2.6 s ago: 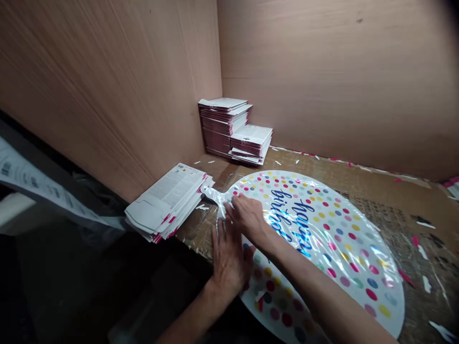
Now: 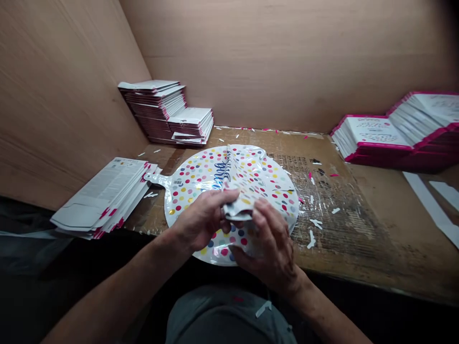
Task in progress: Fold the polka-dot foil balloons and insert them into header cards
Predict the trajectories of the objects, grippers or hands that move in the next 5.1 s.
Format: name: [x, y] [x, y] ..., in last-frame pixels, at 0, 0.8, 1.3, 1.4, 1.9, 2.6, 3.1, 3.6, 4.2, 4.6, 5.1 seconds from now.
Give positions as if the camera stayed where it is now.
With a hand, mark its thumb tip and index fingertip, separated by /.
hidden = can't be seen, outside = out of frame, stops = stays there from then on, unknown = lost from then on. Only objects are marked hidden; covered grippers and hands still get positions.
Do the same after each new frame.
polka-dot foil birthday balloon: [252, 191] [250, 171] [245, 164] [247, 164] [248, 170] [241, 191] [213, 194] [220, 191] [231, 187] [222, 193] [219, 188]
left hand: [245, 194]/[241, 207] [220, 185]/[223, 191] [217, 179]/[212, 164] [221, 174]/[217, 159] [239, 168]/[228, 158] [232, 208]/[240, 203] [197, 207]/[195, 215] [202, 202]/[203, 201] [207, 194]/[209, 186] [206, 201]/[218, 191] [206, 192]/[200, 187]
right hand: [236, 246]/[259, 215] [266, 168]/[267, 176] unknown

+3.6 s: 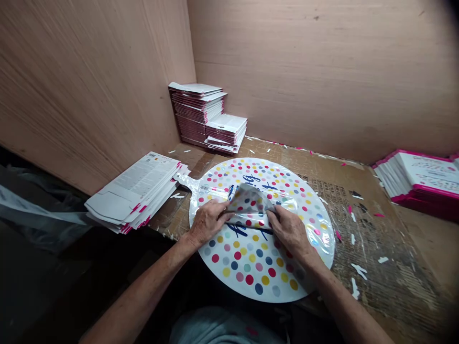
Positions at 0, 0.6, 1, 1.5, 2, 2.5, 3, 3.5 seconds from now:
polka-dot foil birthday balloon: [250, 204] [263, 203] [253, 208] [248, 201] [244, 228] [261, 245] [274, 251] [230, 248]
white printed header card: [134, 185] [134, 185] [134, 185] [134, 185] [134, 185] [137, 186] [201, 194] [213, 195]
left hand: [231, 214]/[231, 213] [236, 205]/[237, 196] [234, 213]/[248, 205] [234, 203]/[228, 196] [241, 198]/[237, 192] [153, 192]/[148, 197] [219, 189]/[209, 190] [215, 214]/[213, 210]
right hand: [268, 211]/[272, 220] [241, 217]/[238, 211] [274, 220]/[265, 221] [257, 189]/[262, 190] [241, 212]/[241, 204] [254, 224]/[263, 230] [268, 228]/[275, 235] [230, 225]/[236, 233]

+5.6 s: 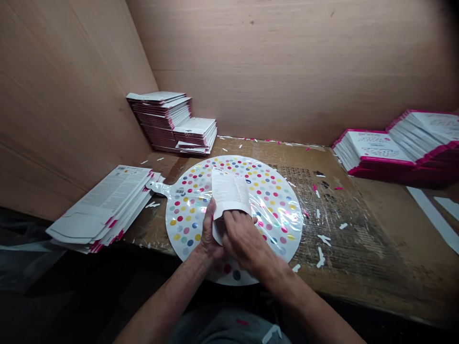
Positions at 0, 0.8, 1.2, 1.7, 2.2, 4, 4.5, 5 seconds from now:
white printed header card: [229, 199] [234, 223] [252, 230] [252, 232] [257, 232] [198, 128] [196, 125] [196, 125]
polka-dot foil birthday balloon: [252, 210] [252, 210] [252, 210] [252, 210] [252, 210] [252, 210] [252, 210] [239, 214]
left hand: [214, 198]/[237, 196] [225, 211]/[215, 223] [259, 228]/[263, 217] [260, 232]/[263, 219] [261, 276]/[258, 262] [182, 131]/[184, 133] [189, 223]/[179, 210] [171, 219]/[176, 210]
right hand: [230, 237]/[221, 220] [263, 275]/[250, 267] [261, 254]/[257, 251] [252, 259]/[260, 259] [272, 288]/[265, 274] unknown

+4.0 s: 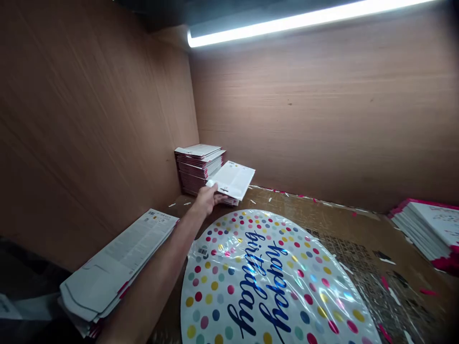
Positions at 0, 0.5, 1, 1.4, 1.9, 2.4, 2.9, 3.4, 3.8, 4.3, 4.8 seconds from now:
polka-dot foil birthday balloon: [265, 282] [265, 282] [286, 309] [281, 313] [294, 315] [292, 307] [279, 289] [279, 300] [286, 297] [302, 306] [285, 300]
left hand: [219, 184]/[220, 186] [211, 307]/[202, 280] [194, 303]/[201, 286] [210, 266]/[209, 254] outside [262, 325]/[251, 307] outside outside outside [259, 335]/[267, 330] [268, 305]/[272, 285]

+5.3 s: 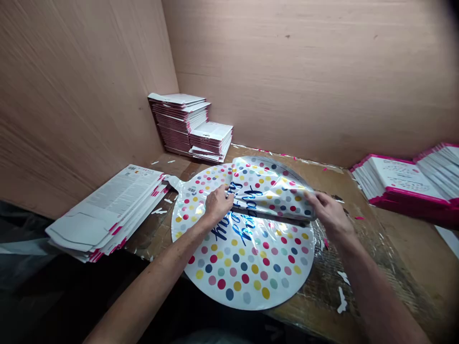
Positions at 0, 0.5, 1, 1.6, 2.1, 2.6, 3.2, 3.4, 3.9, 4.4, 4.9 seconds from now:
polka-dot foil birthday balloon: [267, 193] [267, 196] [260, 192] [324, 202] [249, 225] [243, 238] [230, 216] [230, 214] [233, 215] [234, 208] [229, 221]
left hand: [232, 193]/[230, 189] [251, 191]/[244, 174] [250, 189]/[236, 176] [250, 192]/[239, 179] [241, 252]/[253, 237] [222, 260]/[239, 250] [210, 228]/[204, 215] [218, 224]/[212, 203] [208, 218]/[225, 211] [219, 202]/[215, 195] [224, 204]/[217, 198]
right hand: [300, 191]/[298, 197] [301, 205]/[308, 216] [287, 211]/[280, 208] [380, 214]/[366, 206] [248, 295]/[249, 251] [251, 205]/[250, 191] [250, 216]/[252, 223] [251, 211]/[253, 220] [229, 233]/[222, 232] [249, 201]/[252, 208] [229, 207]/[230, 203]

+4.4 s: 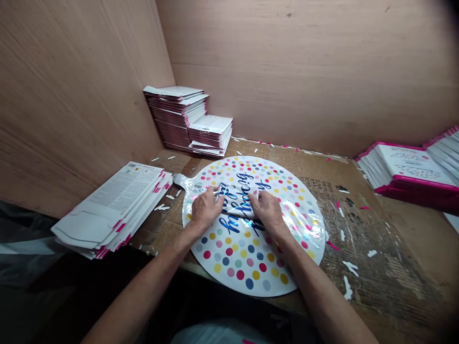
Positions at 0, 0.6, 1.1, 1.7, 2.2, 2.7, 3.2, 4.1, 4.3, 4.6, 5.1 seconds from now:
polka-dot foil birthday balloon: [237, 203] [232, 215] [248, 247] [267, 251] [223, 253] [234, 237] [238, 235] [240, 238] [237, 230] [244, 258] hidden
white printed header card: [110, 203] [110, 203] [114, 202] [189, 205] [199, 199] [202, 192] [217, 183] [214, 196] [208, 196] [223, 195] [242, 212]
left hand: [221, 196]/[217, 190] [226, 198]/[219, 192] [128, 213]/[123, 212] [212, 196]/[201, 198] [198, 222]/[198, 225] [204, 217]/[204, 223] [230, 222]/[211, 203] [231, 220]/[221, 213] [224, 219]/[214, 210] [193, 213]/[242, 204] [229, 212]/[253, 210]
right hand: [252, 194]/[255, 202] [232, 202]/[232, 197] [242, 225]/[253, 233] [269, 230]/[272, 233] [217, 228]/[226, 229] [232, 212]/[237, 216] [249, 211]/[250, 214] [245, 209]/[248, 211] [241, 243]/[247, 209] [251, 281]/[237, 254] [242, 244]/[231, 233]

